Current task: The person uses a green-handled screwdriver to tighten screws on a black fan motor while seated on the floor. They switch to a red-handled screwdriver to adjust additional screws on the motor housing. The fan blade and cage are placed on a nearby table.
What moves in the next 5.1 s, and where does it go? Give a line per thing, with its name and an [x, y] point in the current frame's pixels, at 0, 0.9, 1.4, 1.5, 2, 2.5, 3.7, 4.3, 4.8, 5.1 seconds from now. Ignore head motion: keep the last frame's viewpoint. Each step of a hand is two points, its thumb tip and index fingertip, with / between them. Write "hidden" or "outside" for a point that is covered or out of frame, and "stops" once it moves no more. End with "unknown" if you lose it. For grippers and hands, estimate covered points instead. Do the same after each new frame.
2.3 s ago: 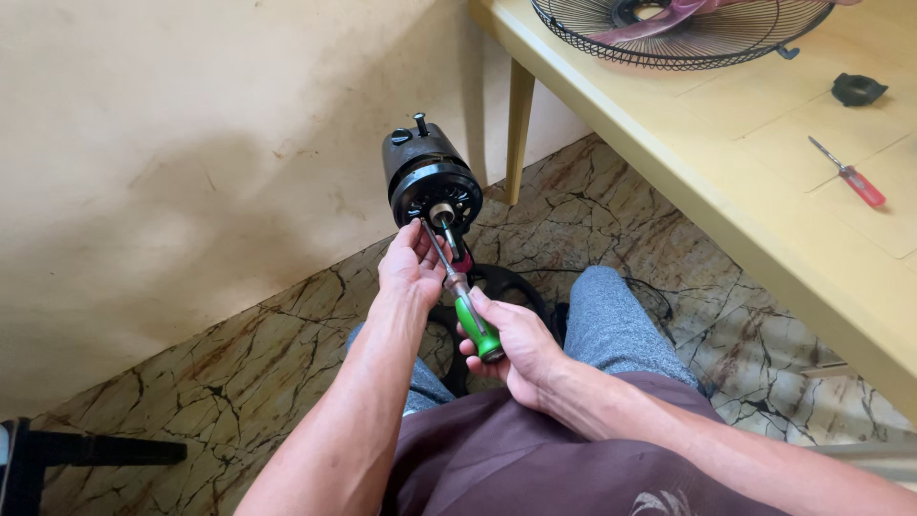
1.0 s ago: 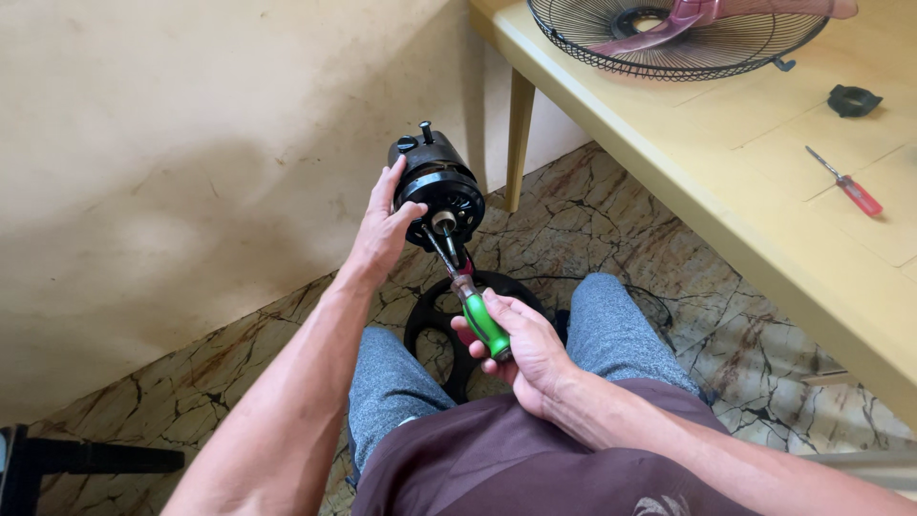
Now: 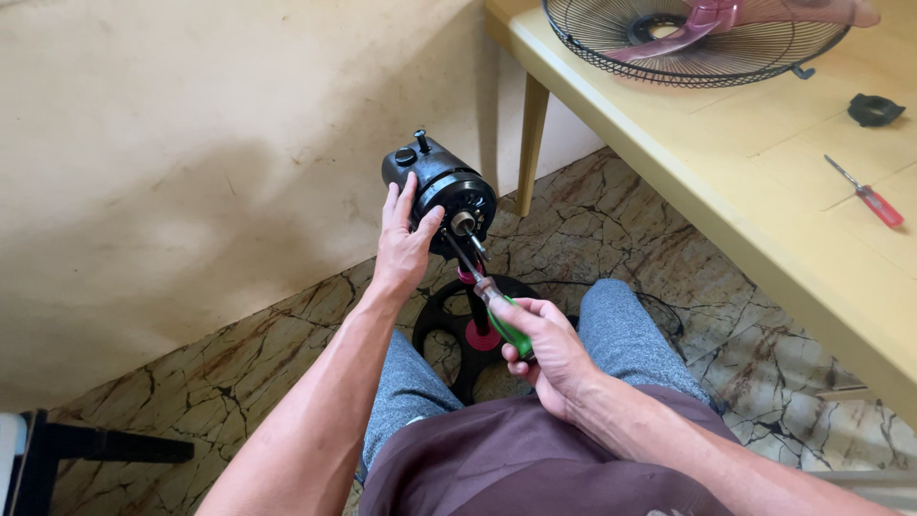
left hand: [440, 209]/[411, 172] [437, 212]/[408, 176] [440, 211]/[410, 175] [440, 210]/[410, 175] [439, 210]/[410, 174] [439, 211]/[409, 175] [437, 211]/[407, 176] [459, 213]/[413, 140] [470, 213]/[450, 149] [471, 210]/[447, 148]
right hand: [502, 301]/[509, 305] [523, 281]/[521, 301] [518, 282]/[517, 300] [497, 299]/[514, 296] [525, 282]/[517, 300] [524, 274]/[518, 300] [497, 294]/[508, 295] [503, 296]/[505, 294] [513, 290]/[497, 306] [504, 299]/[502, 307]

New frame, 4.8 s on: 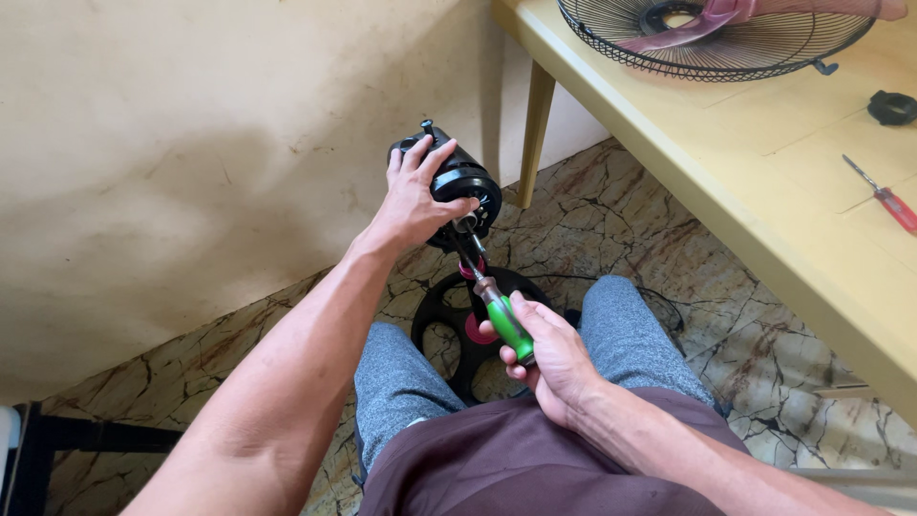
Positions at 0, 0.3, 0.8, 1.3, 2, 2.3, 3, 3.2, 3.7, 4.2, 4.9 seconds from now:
green-handled screwdriver: [490, 294] [488, 296] [492, 294] [490, 294] [485, 309] [486, 309] [479, 308] [481, 308] [485, 303] [477, 304] [473, 307]
black fan motor on stand: [446, 186] [444, 185] [441, 188] [448, 185] [467, 184] [460, 185] [454, 185] stops
left hand: [472, 214]/[452, 146] [473, 210]/[449, 145] [472, 210]/[445, 147] [472, 215]/[455, 146] [489, 221]/[482, 150] [482, 223]/[474, 149] [475, 219]/[459, 147] [474, 220]/[458, 150] [472, 220]/[455, 149] [478, 218]/[422, 129] [468, 269]/[473, 276]
right hand: [518, 295]/[501, 311] [508, 305]/[505, 312] [525, 289]/[511, 306] [502, 312]/[503, 304] [501, 323]/[492, 322] [497, 325]/[493, 321] [496, 319]/[483, 326] [484, 321]/[483, 324] [519, 302]/[499, 322] [499, 312]/[490, 324] [478, 319]/[471, 326]

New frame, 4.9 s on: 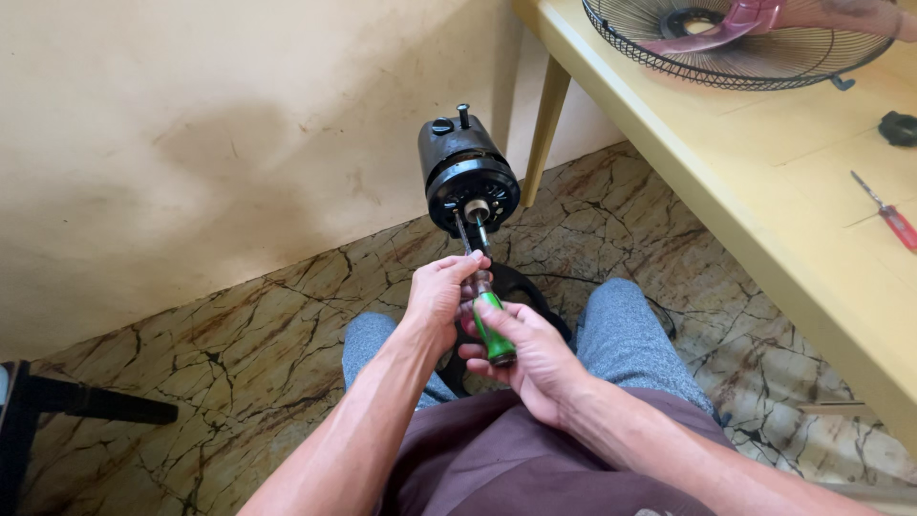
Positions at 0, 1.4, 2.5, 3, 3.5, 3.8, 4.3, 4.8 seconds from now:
green-handled screwdriver: [481, 292] [466, 290] [459, 289] [450, 278] [452, 293] [454, 291] [447, 279] [454, 294]
left hand: [479, 254]/[483, 263] [448, 256]/[480, 271] [446, 271]/[479, 282] [451, 271]/[465, 305] [440, 282]/[471, 287] [442, 271]/[473, 284] [451, 269]/[447, 289] [442, 279]/[470, 289]
right hand: [488, 304]/[479, 311] [464, 292]/[458, 306] [475, 202]/[462, 226] stops

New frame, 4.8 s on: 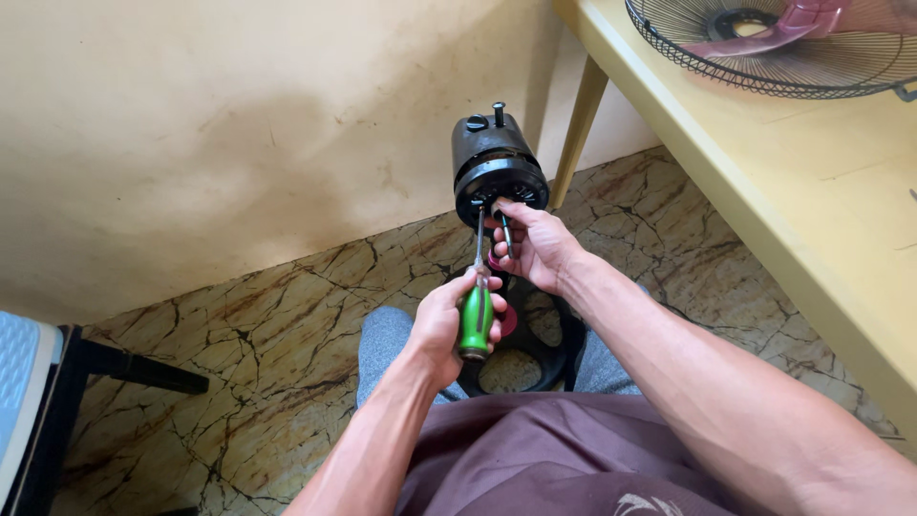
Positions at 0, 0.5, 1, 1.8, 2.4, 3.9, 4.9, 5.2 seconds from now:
green-handled screwdriver: [479, 287] [480, 281] [484, 278] [484, 278] [484, 280] [483, 278] [463, 281] [470, 257]
left hand: [468, 271]/[495, 283] [467, 253]/[504, 264] [473, 250]/[509, 269] [475, 248]/[503, 275] [484, 259]/[500, 285] [487, 253]/[495, 276] [468, 264]/[473, 272] [470, 235]/[481, 235]
right hand: [503, 200]/[490, 223] [505, 194]/[489, 218] [502, 194]/[489, 217] [506, 193]/[493, 218] [502, 195]/[492, 221] [503, 198]/[491, 226] [528, 225]/[509, 252] [510, 286]/[499, 294]

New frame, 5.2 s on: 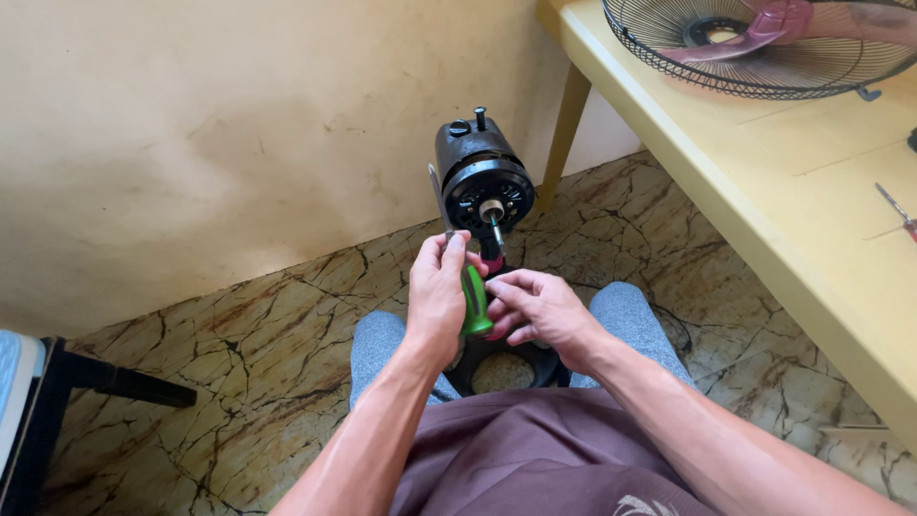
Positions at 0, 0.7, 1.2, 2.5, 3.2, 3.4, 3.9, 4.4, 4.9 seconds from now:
green-handled screwdriver: [460, 258] [556, 274] [551, 281] [548, 271] [549, 266] [555, 262] [553, 265] [557, 259] [558, 258]
left hand: [459, 236]/[470, 236] [496, 197]/[482, 156] [499, 190]/[480, 162] [520, 183]/[503, 147] stops
right hand: [500, 284]/[490, 293] [547, 305]/[545, 301] [554, 293]/[547, 311] [557, 279]/[547, 292] [547, 279]/[546, 282] [546, 289]/[570, 265] [551, 284]/[564, 277] [559, 280]/[581, 270] [596, 268]/[593, 277]

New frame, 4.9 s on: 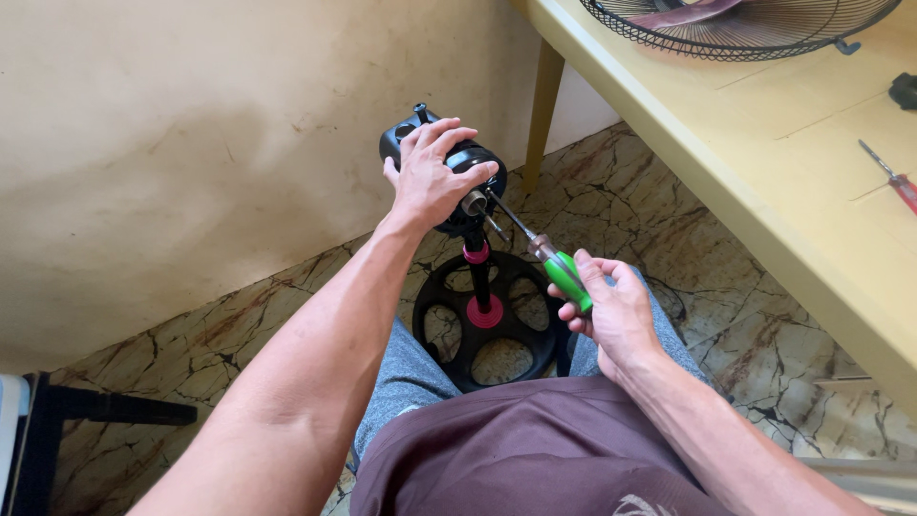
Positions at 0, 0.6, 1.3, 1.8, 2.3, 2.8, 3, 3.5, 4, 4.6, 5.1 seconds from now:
right hand: [584, 260]/[583, 269] [554, 268]/[563, 274] [540, 273]/[559, 260] [543, 255]/[554, 269] [542, 248]/[540, 271] [534, 260]/[553, 264] [531, 253]/[544, 280] [535, 245]/[526, 273] [537, 247]/[524, 271] [548, 251]/[530, 274] [546, 263]/[539, 280]

